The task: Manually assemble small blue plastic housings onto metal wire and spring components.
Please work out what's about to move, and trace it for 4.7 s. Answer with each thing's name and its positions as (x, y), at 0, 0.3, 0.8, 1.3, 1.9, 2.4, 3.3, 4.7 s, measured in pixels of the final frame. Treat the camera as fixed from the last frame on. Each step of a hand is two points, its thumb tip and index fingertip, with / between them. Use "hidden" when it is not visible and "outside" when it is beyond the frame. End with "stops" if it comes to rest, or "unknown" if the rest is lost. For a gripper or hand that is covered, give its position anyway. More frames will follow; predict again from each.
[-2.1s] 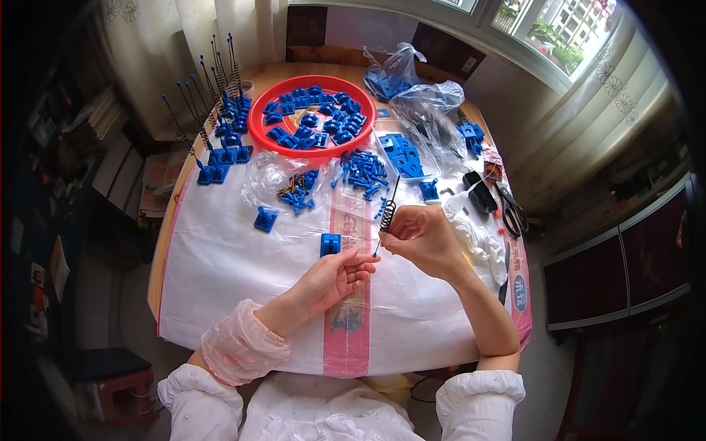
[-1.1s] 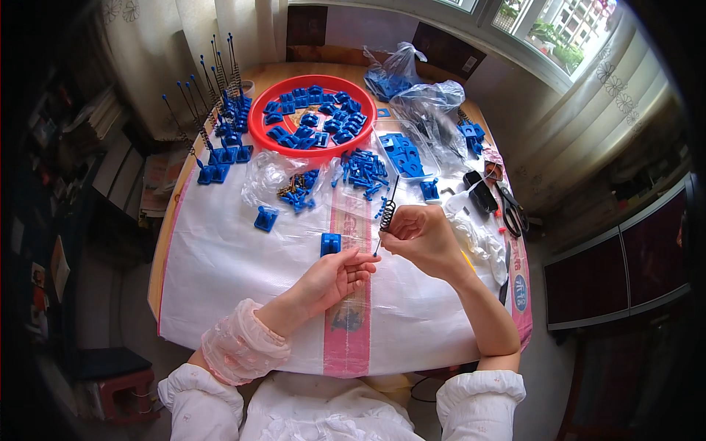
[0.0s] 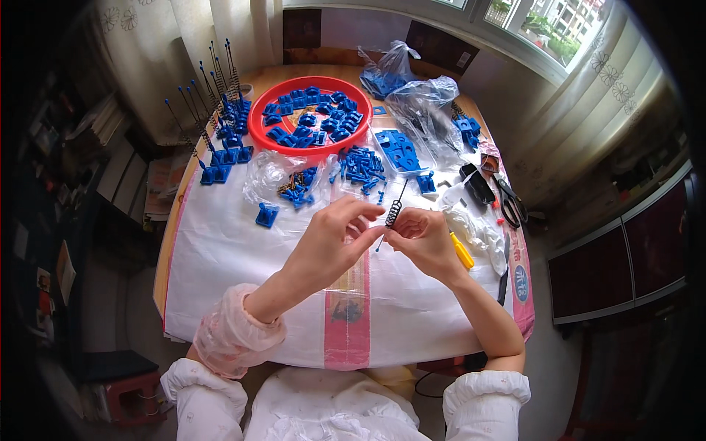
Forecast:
crumpled white tissue: (472, 230) (472, 230) (472, 230) (472, 230) (457, 213) (452, 216) (402, 246) (395, 245)
left hand: (381, 231)/(381, 214) (389, 229)/(393, 210) (389, 229)/(398, 208) (391, 228)/(398, 211) stops
right hand: (386, 232)/(390, 235) (388, 233)/(392, 236) (387, 235)/(390, 238) (397, 236)/(399, 232) (454, 214)/(456, 211) (448, 214)/(451, 209) (394, 251)/(395, 245) (389, 252)/(389, 246)

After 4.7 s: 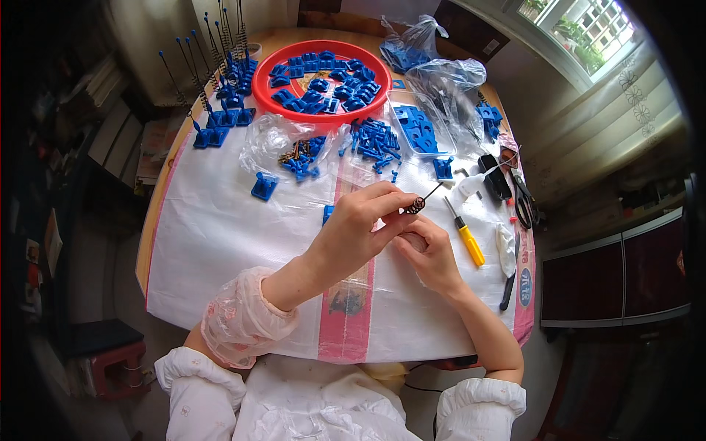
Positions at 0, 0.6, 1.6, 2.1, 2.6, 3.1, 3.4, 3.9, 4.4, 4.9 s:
crumpled white tissue: (415, 239) (415, 239) (440, 269) (415, 240) (414, 240) (416, 239) (414, 239) (423, 240) (422, 242) (414, 242)
left hand: (406, 221)/(416, 203) (406, 220)/(416, 202) (412, 222)/(412, 205) (413, 222)/(410, 204) (412, 223)/(411, 204) (411, 221)/(410, 204) (407, 220)/(411, 204) (413, 222)/(410, 205) (419, 221)/(404, 205) (420, 219)/(399, 207)

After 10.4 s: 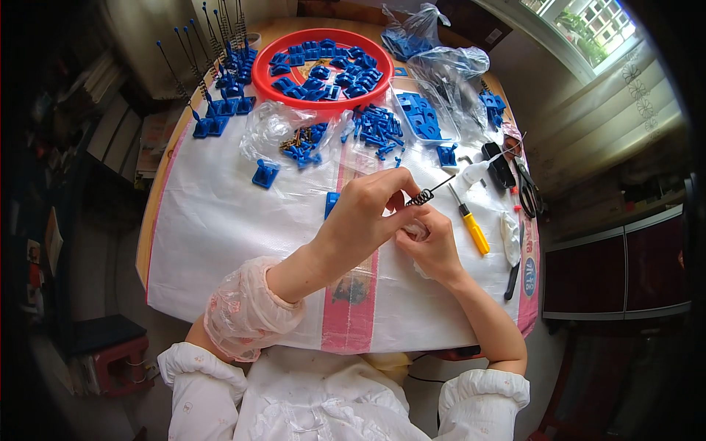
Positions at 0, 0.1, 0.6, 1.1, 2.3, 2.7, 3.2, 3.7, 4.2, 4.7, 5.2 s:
crumpled white tissue: (416, 230) (415, 230) (415, 230) (420, 226) (414, 230) (414, 230) (418, 229) (413, 231) (412, 232) (444, 219) (415, 231)
right hand: (401, 231)/(399, 218) (401, 231)/(400, 218) (401, 231)/(398, 217) (405, 226)/(409, 217) (402, 229)/(404, 221) (401, 228)/(403, 219) (403, 228)/(406, 218) (400, 229)/(400, 216) (400, 231)/(401, 219) (424, 217)/(429, 211) (402, 232)/(404, 220)

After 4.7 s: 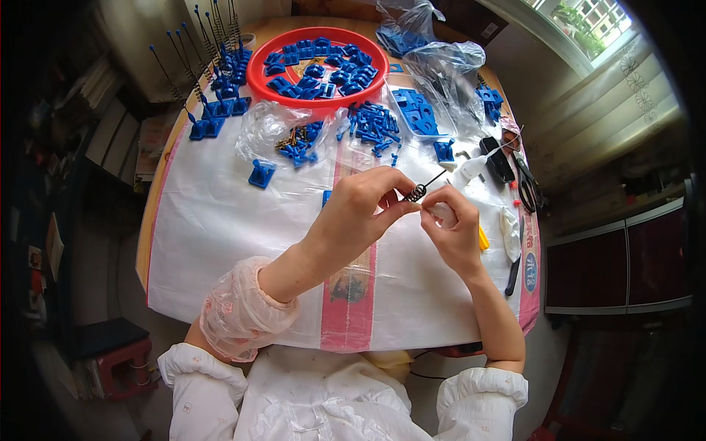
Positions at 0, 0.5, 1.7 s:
crumpled white tissue: (442, 215) (414, 228) (501, 242)
right hand: (423, 214)/(428, 207) (400, 229)/(402, 217) (496, 202)/(501, 196)

